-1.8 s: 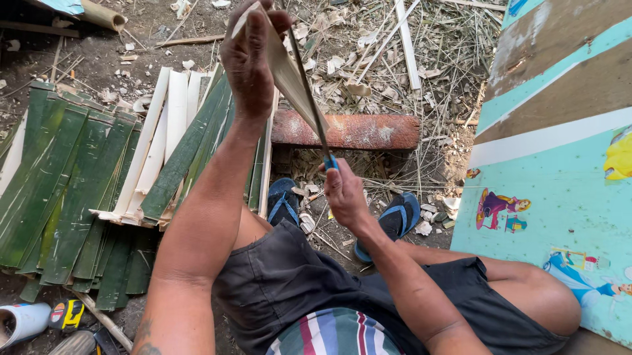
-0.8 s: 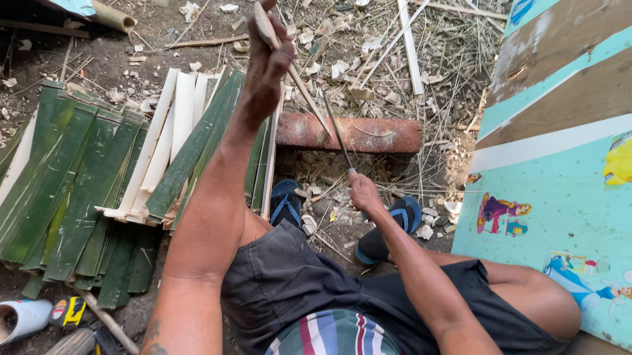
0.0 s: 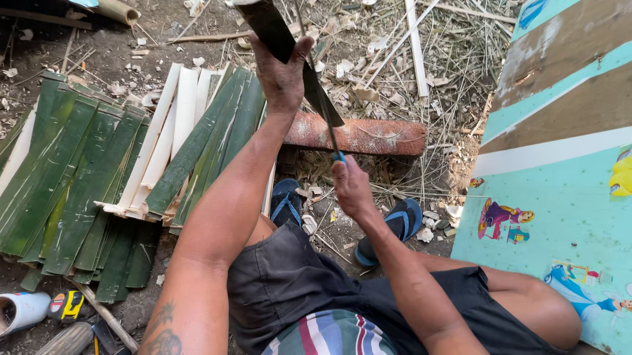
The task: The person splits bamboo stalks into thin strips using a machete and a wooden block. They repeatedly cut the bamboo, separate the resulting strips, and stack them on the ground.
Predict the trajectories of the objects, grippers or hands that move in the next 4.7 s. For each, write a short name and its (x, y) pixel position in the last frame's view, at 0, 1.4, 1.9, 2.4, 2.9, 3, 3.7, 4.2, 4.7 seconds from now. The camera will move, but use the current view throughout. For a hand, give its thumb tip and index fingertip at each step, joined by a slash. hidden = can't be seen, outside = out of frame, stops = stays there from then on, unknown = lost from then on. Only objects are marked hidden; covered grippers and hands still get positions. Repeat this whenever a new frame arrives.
machete with blue handle: (321, 99) (204, 164) (200, 174) (194, 176) (193, 174) (197, 171) (247, 97) (423, 103) (476, 109)
green bamboo slat: (301, 67) (192, 179) (193, 189) (113, 183) (104, 194) stops
green bamboo slat: (196, 142) (196, 142) (196, 142) (196, 142) (200, 153) (202, 148) (138, 103) (337, 68) (404, 132)
left hand: (294, 43)/(282, 34) (179, 206)/(155, 190) (178, 217)/(152, 202) (104, 200)/(41, 187) (185, 198)/(164, 188) (196, 196)/(170, 183) (168, 118)/(132, 102) (359, 85)/(320, 33) (414, 165)/(420, 109)
right hand: (339, 165)/(339, 178) (253, 191)/(268, 189) (247, 200)/(263, 195) (240, 202)/(252, 192) (242, 203)/(257, 195) (246, 201)/(261, 193) (290, 187)/(299, 184) (413, 193)/(419, 175) (461, 199)/(467, 163)

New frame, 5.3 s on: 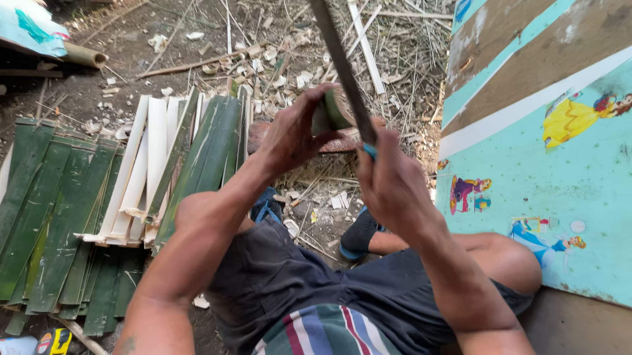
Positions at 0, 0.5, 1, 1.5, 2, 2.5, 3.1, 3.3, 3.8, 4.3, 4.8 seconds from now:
machete with blue handle: (344, 74) (331, 70) (345, 39) (311, 95) (303, 122) (305, 120) (308, 142) (307, 138) (302, 135) (311, 49) (302, 72)
green bamboo slat: (332, 110) (332, 113) (326, 91) (309, 89) (314, 98) (267, 55) (268, 49) (262, 55) (264, 54) (257, 53) (268, 43)
left hand: (338, 137)/(326, 90) (337, 135)/(320, 89) outside (274, 11)/(274, 28) (275, 69)/(275, 67) (268, 17)/outside (272, 20)/outside (257, 24)/(273, 10) (265, 41)/(280, 34) (256, 32)/(271, 29) (261, 30)/(275, 27)
right hand: (361, 156)/(371, 133) (359, 149)/(364, 117) (386, 127)/(396, 112) (330, 124)/(340, 117) (323, 144)/(332, 140) (300, 147)/(306, 148) (307, 149)/(316, 141) (310, 150)/(317, 153) (307, 161)/(314, 158) (316, 118)/(317, 112) (318, 134)/(323, 135)

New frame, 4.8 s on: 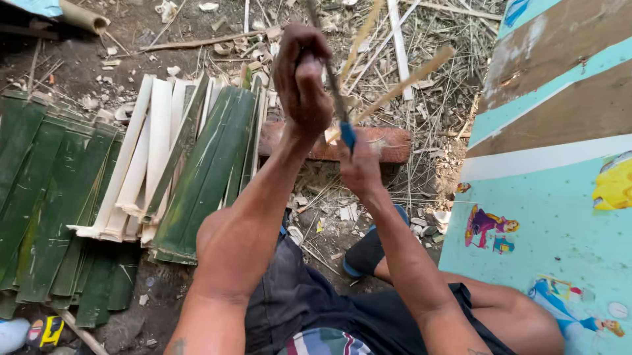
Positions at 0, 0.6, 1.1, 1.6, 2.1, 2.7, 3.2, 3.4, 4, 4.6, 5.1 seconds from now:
machete with blue handle: (333, 84) (334, 88) (369, 154) (337, 118) (327, 117) (329, 138) (319, 127) (335, 156) (314, 112) (325, 114) (323, 128)
green bamboo slat: (310, 84) (310, 95) (309, 125) (314, 138) (310, 139) (300, 130) (294, 123) (288, 118) (306, 119) stops
left hand: (302, 62)/(318, 58) (312, 69)/(325, 68) (314, 52)/(297, 21) (321, 95)/(310, 82) (312, 97)/(305, 89) (279, 82)/(280, 77) (265, 67)/(266, 61) (264, 69)/(260, 50) (310, 79)/(286, 74) (317, 89)/(299, 77) (307, 79)/(274, 52)
right hand: (345, 154)/(349, 154) (343, 158)/(349, 162) (382, 194)/(388, 187) (370, 207)/(353, 206) (347, 194)/(344, 203) (337, 187)/(334, 200) (329, 191)/(322, 197) (343, 185)/(342, 200) (335, 192)/(326, 200) (350, 199)/(344, 209) (343, 183)/(337, 199)

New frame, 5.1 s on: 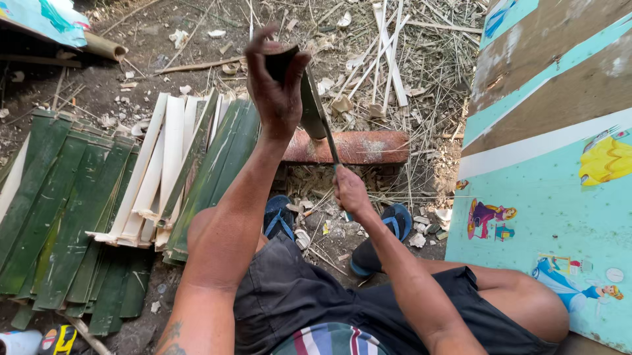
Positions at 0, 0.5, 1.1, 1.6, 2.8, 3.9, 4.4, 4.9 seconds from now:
machete with blue handle: (322, 116) (331, 156) (338, 157) (342, 161) (309, 106) (331, 142) stops
green bamboo slat: (304, 97) (288, 98) (281, 65) (301, 83) (293, 101) (283, 108) (274, 91) (287, 95)
left hand: (307, 57)/(278, 32) (272, 44)/(245, 30) (301, 87)/(279, 67) (315, 100)/(311, 85) (265, 51)/(286, 64) (239, 46)/(259, 51) (246, 40)/(244, 27) (290, 61)/(248, 40)
right hand: (342, 168)/(337, 184) (336, 169)/(338, 180) (350, 191)/(347, 206) (351, 191)/(346, 204) (336, 186)/(332, 195) (337, 172)/(339, 188) (340, 178)/(341, 195) (337, 177)/(335, 195)

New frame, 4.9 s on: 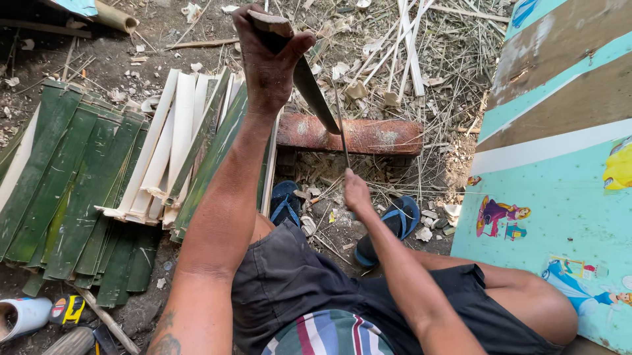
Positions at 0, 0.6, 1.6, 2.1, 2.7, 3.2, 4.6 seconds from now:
machete with blue handle: (342, 130) (346, 139) (209, 136) (159, 167) (245, 97) (390, 84) (401, 85)
green bamboo slat: (304, 79) (292, 67) (99, 194) (53, 213) (53, 213) hidden hidden
green bamboo slat: (199, 136) (199, 136) (199, 136) (205, 157) (157, 101) (319, 48) (385, 126)
left hand: (310, 42)/(267, 18) (314, 58)/(288, 54) (118, 189)/(77, 165) (166, 189)/(161, 184) (174, 140)/(141, 124) (334, 69)/(312, 35) (402, 150)/(402, 120)
right hand: (348, 166)/(345, 185) (350, 171)/(347, 186) (261, 180)/(270, 184) (216, 196)/(234, 192) (294, 177)/(294, 181) (385, 176)/(387, 162) (415, 172)/(431, 154)

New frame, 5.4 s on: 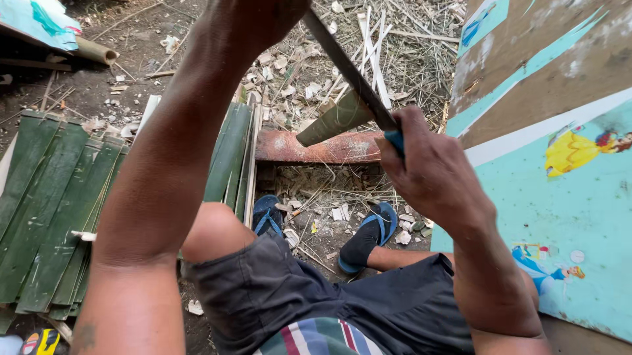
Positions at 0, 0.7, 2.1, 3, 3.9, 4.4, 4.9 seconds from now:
machete with blue handle: (351, 74) (310, 103) (329, 131) (345, 42) (322, 119) (322, 98) (306, 90)
green bamboo slat: (336, 120) (309, 101) (310, 77) (279, 72) (298, 97) (304, 99) (296, 96)
left hand: (297, 2)/(280, 0) (296, 57)/(280, 73) (317, 37)/(309, 7) (278, 29)/outside (300, 54)/(298, 49) (313, 68)/(307, 64) (294, 63)/(287, 58)
right hand: (381, 145)/(393, 130) (326, 132)/(331, 124) (320, 131)/(324, 124) (333, 111)/(336, 107) (337, 169)/(336, 178) (340, 168)/(330, 180) (326, 169)/(318, 181)

